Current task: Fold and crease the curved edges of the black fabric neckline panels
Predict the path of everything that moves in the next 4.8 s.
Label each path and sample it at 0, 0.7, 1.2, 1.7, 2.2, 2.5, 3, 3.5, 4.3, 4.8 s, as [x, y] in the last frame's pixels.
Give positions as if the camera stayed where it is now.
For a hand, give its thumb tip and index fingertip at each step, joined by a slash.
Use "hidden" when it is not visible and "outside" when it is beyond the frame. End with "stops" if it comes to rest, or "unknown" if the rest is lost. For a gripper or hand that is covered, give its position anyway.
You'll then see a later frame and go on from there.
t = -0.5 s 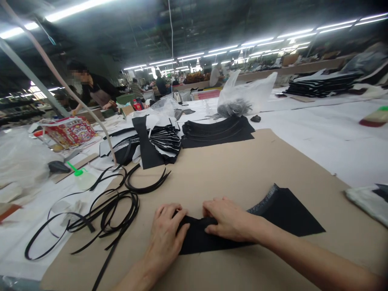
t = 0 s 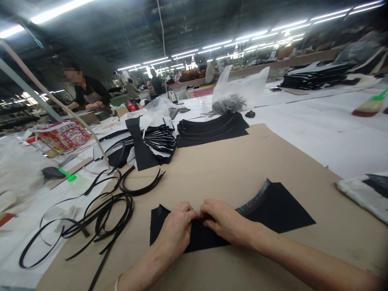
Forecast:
black fabric neckline panel: [224, 230] [223, 231] [226, 232] [228, 230] [228, 233] [228, 234] [232, 244] [235, 245] [232, 245] [232, 246]
left hand: [188, 220]/[202, 222] [182, 235]/[197, 221] [180, 228]/[187, 213] [205, 227]/[217, 224] [209, 226]/[223, 229] [207, 253]/[221, 230] [219, 238]/[232, 227] [224, 233]/[237, 237] [211, 251]/[225, 237] [220, 249]/[223, 229]
right hand: [209, 223]/[204, 223] [209, 226]/[204, 229] [212, 228]/[203, 217] [229, 224]/[226, 220] [234, 223]/[232, 228] [234, 225]/[234, 230] [241, 238]/[235, 230] [250, 232]/[246, 236] [253, 239]/[237, 234] [254, 238]/[238, 236]

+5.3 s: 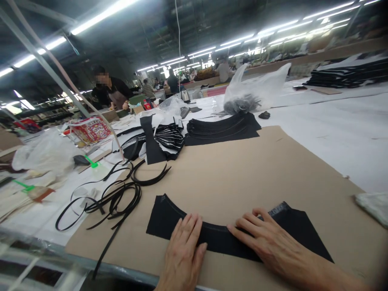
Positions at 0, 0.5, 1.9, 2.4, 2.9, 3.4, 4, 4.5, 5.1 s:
left hand: [200, 242]/[202, 219] [181, 231]/[187, 214] [231, 257]/[247, 239] [250, 236]/[262, 231] [249, 244]/[263, 231] [254, 244]/[267, 233] [262, 238]/[282, 243] [264, 246]/[280, 232] [266, 247]/[284, 232]
right hand: [250, 236]/[229, 233] [248, 238]/[235, 220] [266, 237]/[260, 242] [274, 236]/[267, 233] [279, 235]/[275, 238] [287, 235]/[280, 235] [289, 233]/[284, 234] [304, 237]/[293, 241] [309, 236]/[294, 233]

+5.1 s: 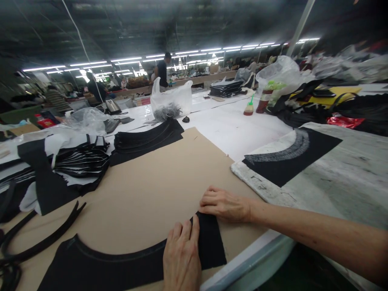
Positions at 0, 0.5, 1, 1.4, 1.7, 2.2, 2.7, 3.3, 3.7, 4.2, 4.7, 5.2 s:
black fabric neckline panel: [141, 268] [135, 269] [132, 273] [127, 275] [125, 278] [133, 277] [126, 277] [126, 279] [126, 280] [128, 280] [130, 283] [134, 281]
left hand: [185, 240]/[196, 217] [187, 239]/[196, 216] [175, 256]/[184, 232] [163, 255]/[175, 235] [164, 263]/[177, 241] [194, 228]/[197, 214] [198, 224]/[197, 217] [202, 225]/[210, 225] [204, 227]/[211, 222] [202, 222]/[209, 224] [210, 228]/[217, 228] [201, 212]/[205, 217]
right hand: [206, 211]/[201, 214] [215, 205]/[200, 203] [206, 219]/[193, 217] [204, 235]/[182, 231] [202, 222]/[185, 218] [210, 223]/[205, 217] [209, 224]/[210, 225] [210, 230]/[214, 236] [212, 227]/[210, 238] [215, 226]/[215, 241] [217, 228]/[211, 242] [224, 225]/[222, 239]

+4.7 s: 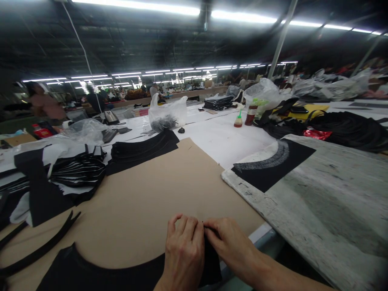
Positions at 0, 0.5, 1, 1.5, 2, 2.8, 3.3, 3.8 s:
black fabric neckline panel: [126, 279] [129, 279] [139, 279] [139, 277] [142, 270] [144, 268] [142, 270] [138, 276]
left hand: [199, 228]/[205, 228] [191, 215]/[195, 219] [195, 239]/[207, 227] [196, 244]/[205, 223] [196, 246]/[206, 222] [198, 245]/[208, 222] [202, 242]/[209, 221] [187, 235]/[194, 225]
right hand: [206, 229]/[200, 242] [212, 226]/[210, 240] [216, 218]/[203, 212] [213, 218]/[207, 223] [214, 215]/[211, 215] [217, 219]/[214, 216] [217, 219]/[215, 219] [221, 209]/[213, 214]

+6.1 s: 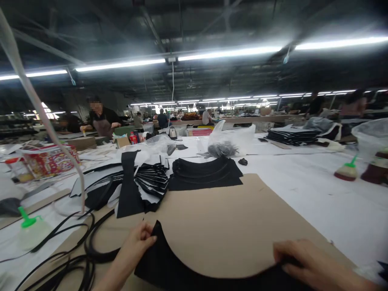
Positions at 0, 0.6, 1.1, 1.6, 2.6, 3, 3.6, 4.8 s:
black fabric neckline panel: [218, 285] [205, 173] [214, 179] stops
black fabric neckline panel with gray edge: [384, 270] outside outside outside hidden hidden hidden outside
left hand: [155, 237]/[151, 236] [175, 175]/[173, 169] [211, 234]/[212, 227] outside outside outside outside [204, 205]/[207, 192]
right hand: [287, 266]/[281, 268] [228, 168]/[226, 163] outside outside unknown

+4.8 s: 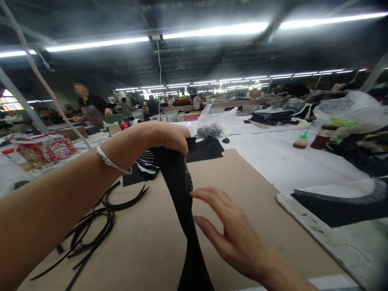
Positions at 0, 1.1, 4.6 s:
black fabric neckline panel with gray edge: [189, 226] [184, 211] hidden
left hand: [182, 152]/[185, 149] [143, 194]/[146, 187] [125, 183]/[132, 181]
right hand: [196, 216]/[189, 197] [231, 218]/[227, 217] unknown

